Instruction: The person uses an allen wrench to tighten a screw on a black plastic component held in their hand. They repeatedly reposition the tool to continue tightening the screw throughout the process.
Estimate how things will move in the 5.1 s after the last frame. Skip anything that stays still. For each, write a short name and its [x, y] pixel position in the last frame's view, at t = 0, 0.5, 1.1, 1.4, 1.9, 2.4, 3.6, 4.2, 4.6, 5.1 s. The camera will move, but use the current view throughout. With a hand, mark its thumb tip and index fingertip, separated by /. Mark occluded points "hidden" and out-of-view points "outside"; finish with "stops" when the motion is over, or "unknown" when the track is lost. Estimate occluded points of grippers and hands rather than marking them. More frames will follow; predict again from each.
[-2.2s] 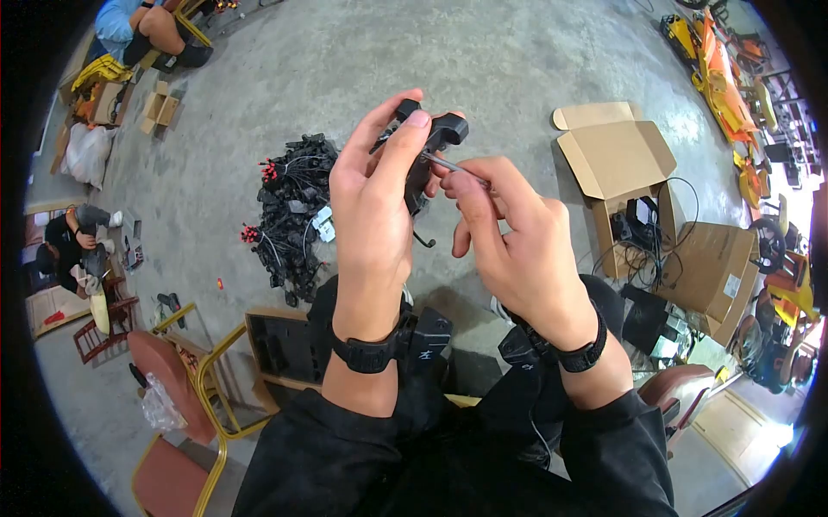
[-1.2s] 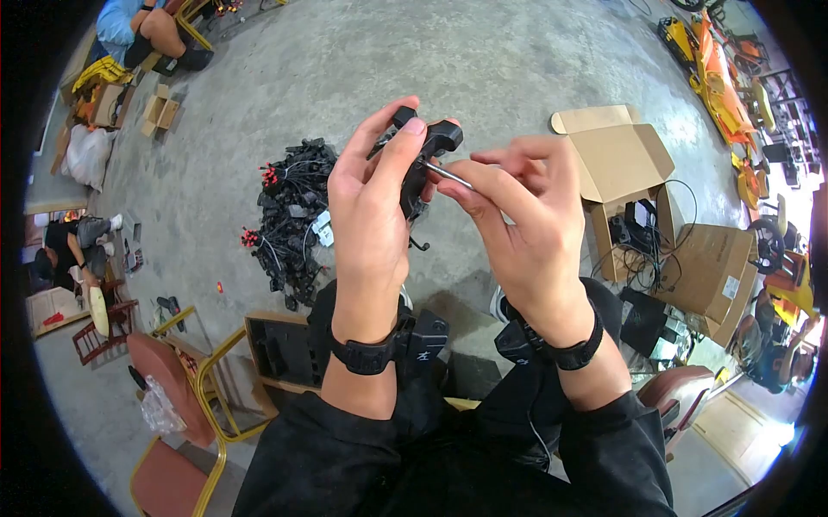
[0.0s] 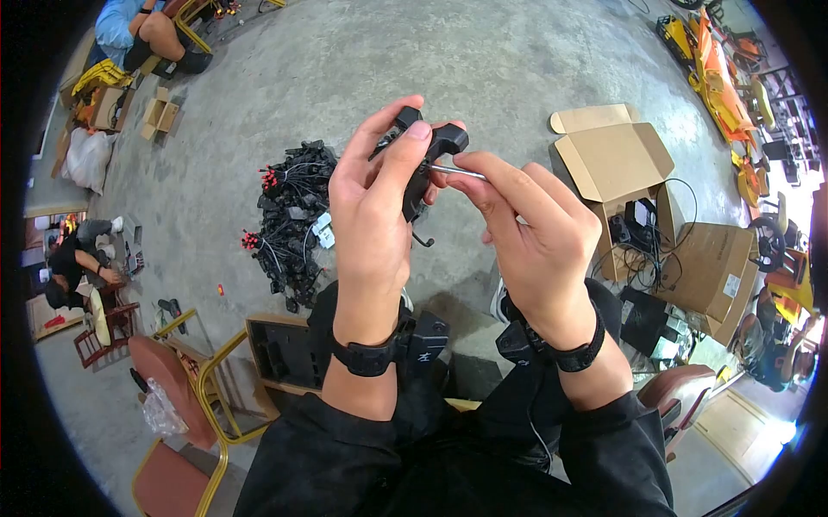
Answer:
silver allen wrench: [476, 176] [479, 174] [458, 174] [466, 210] [460, 203] [467, 202] [466, 201] [464, 202] [472, 182] [466, 198]
left hand: [413, 130]/[419, 103] [421, 125]/[418, 101] [415, 128]/[415, 104] [415, 134]/[426, 109] [417, 132]/[423, 107] [413, 134]/[422, 113] [428, 130]/[421, 105] [416, 127]/[419, 103] [416, 126]/[424, 98] [432, 126]/[426, 100]
right hand: [464, 193]/[468, 166] [466, 186]/[467, 164] [469, 170]/[443, 180] [439, 221]/[441, 211] [447, 216]/[449, 185] [448, 212]/[451, 193] [454, 200]/[454, 187] [452, 202]/[452, 181] [455, 205]/[446, 202] [454, 201]/[458, 183]

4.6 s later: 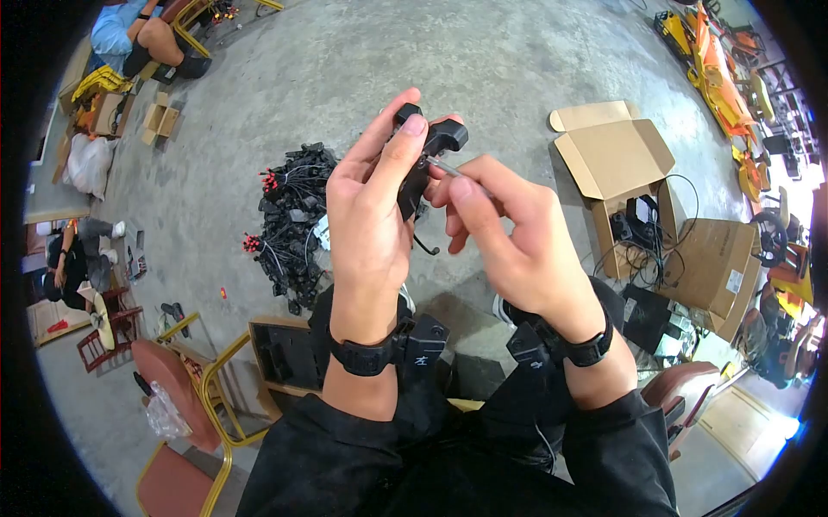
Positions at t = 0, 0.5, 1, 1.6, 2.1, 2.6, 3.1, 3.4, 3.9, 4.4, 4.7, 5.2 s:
silver allen wrench: [467, 181] [462, 196] [467, 191] [469, 189] [467, 190] [460, 201] [469, 189] [460, 200] [468, 193] [464, 199] [455, 180] [464, 199]
right hand: [451, 204]/[442, 201] [449, 200]/[454, 182] [452, 201]/[451, 194] [452, 205]/[448, 198] [444, 213]/[448, 186] [451, 202]/[450, 181] [453, 200]/[448, 193] [448, 207]/[446, 184] [440, 220]/[442, 210] [456, 198]/[456, 189] [451, 211]/[444, 210] [450, 207]/[450, 185]

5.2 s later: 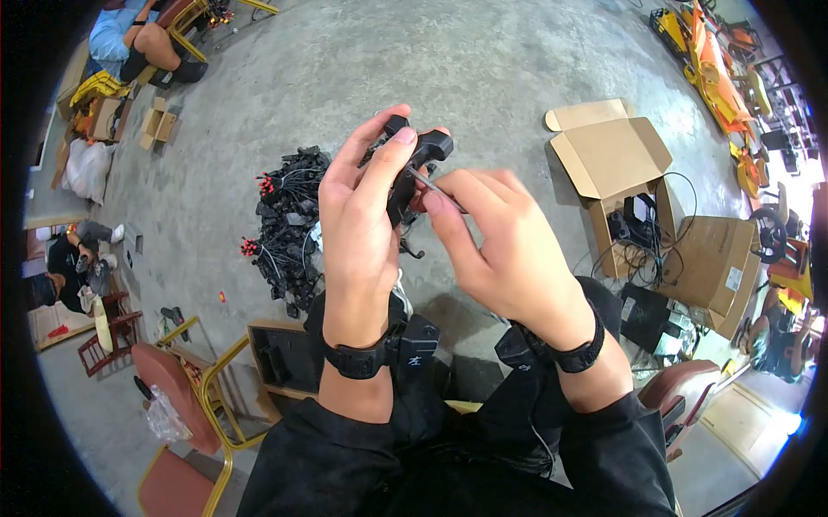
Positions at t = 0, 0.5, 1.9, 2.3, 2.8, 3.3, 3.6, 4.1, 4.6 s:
right hand: [436, 210]/[435, 188] [438, 208]/[438, 192] [437, 209]/[427, 178] [436, 209]/[434, 186] [432, 213]/[436, 201] [428, 214]/[430, 195] [434, 208]/[436, 193] [433, 212]/[443, 206] [437, 210]/[437, 189]

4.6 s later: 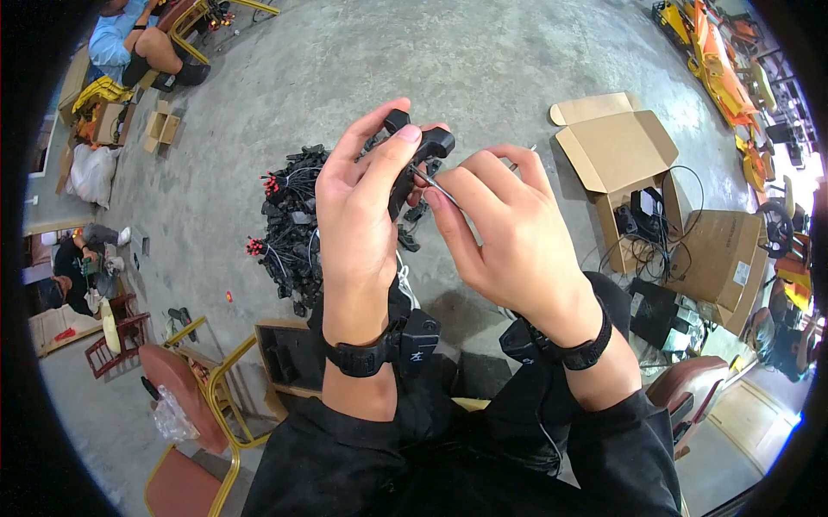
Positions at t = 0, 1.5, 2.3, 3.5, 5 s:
left hand: [410, 129]/[404, 105] [412, 133]/[415, 111] stops
right hand: [438, 203]/[437, 182] [443, 204]/[444, 180] [441, 204]/[445, 195] [438, 205]/[446, 196] [441, 206]/[452, 199]

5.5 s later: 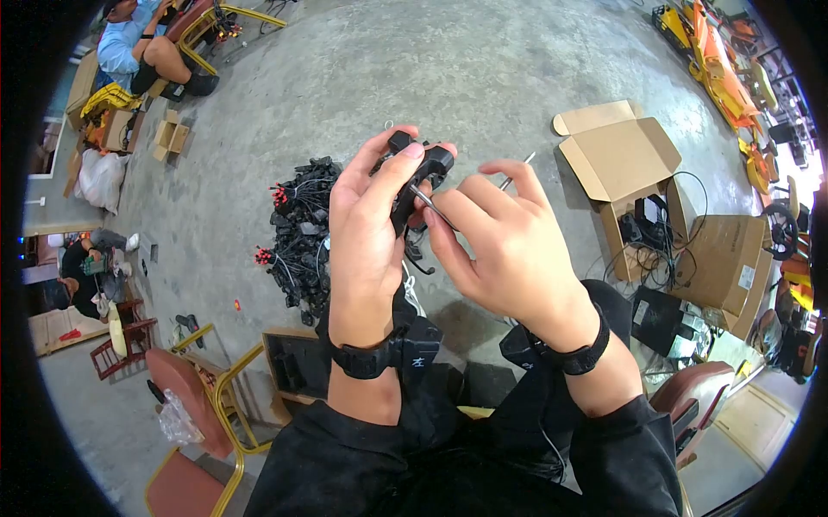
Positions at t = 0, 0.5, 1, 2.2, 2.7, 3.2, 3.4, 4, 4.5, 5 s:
silver allen wrench: [448, 220] [459, 213] [454, 207] [449, 215] [452, 215] [463, 202] [453, 213] [458, 209] [445, 216] [457, 209]
left hand: [414, 145]/[414, 130] [423, 146]/[423, 135] [426, 150]/[429, 138] [409, 151]/[419, 134] [406, 145]/[412, 129] [402, 150]/[413, 131] [401, 149]/[408, 133] [407, 148]/[399, 135] [386, 146]/[405, 137] [369, 147]/[411, 129]
right hand: [440, 222]/[442, 207] [444, 215]/[448, 207] [450, 208]/[458, 208] [449, 220]/[448, 208] [439, 221]/[439, 205] [438, 234]/[443, 230] [442, 222]/[450, 217] [437, 228]/[437, 213] [435, 219]/[439, 203] [442, 226]/[440, 212]

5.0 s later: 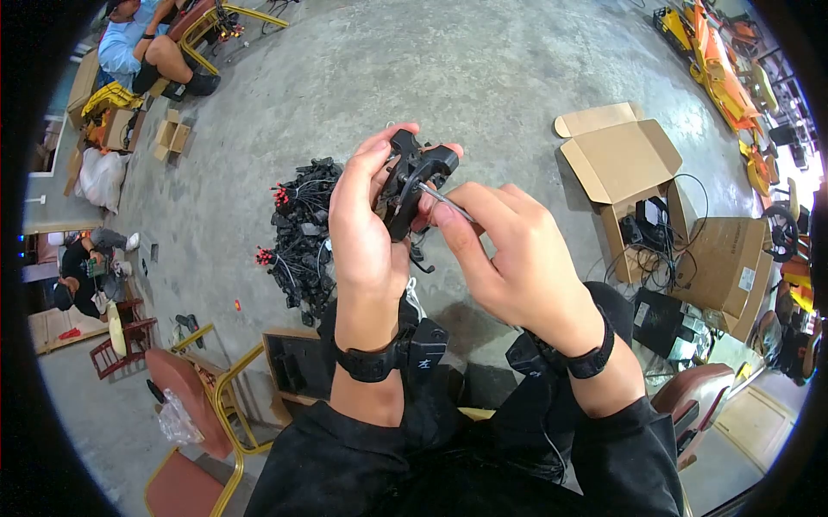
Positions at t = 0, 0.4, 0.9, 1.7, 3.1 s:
black plastic component with cable: [409, 181] [414, 182] [421, 182] [422, 179] [398, 238]
silver allen wrench: [461, 211] [456, 215] [449, 199] [450, 192] [454, 275]
left hand: [373, 148]/[415, 130] [391, 153]/[404, 139] [415, 152]/[415, 139] [423, 147]/[412, 135] [388, 214]/[373, 180]
right hand: [446, 227]/[444, 213] [443, 221]/[447, 208] [442, 215]/[436, 233] [449, 210]/[447, 224] [426, 282]/[431, 290]

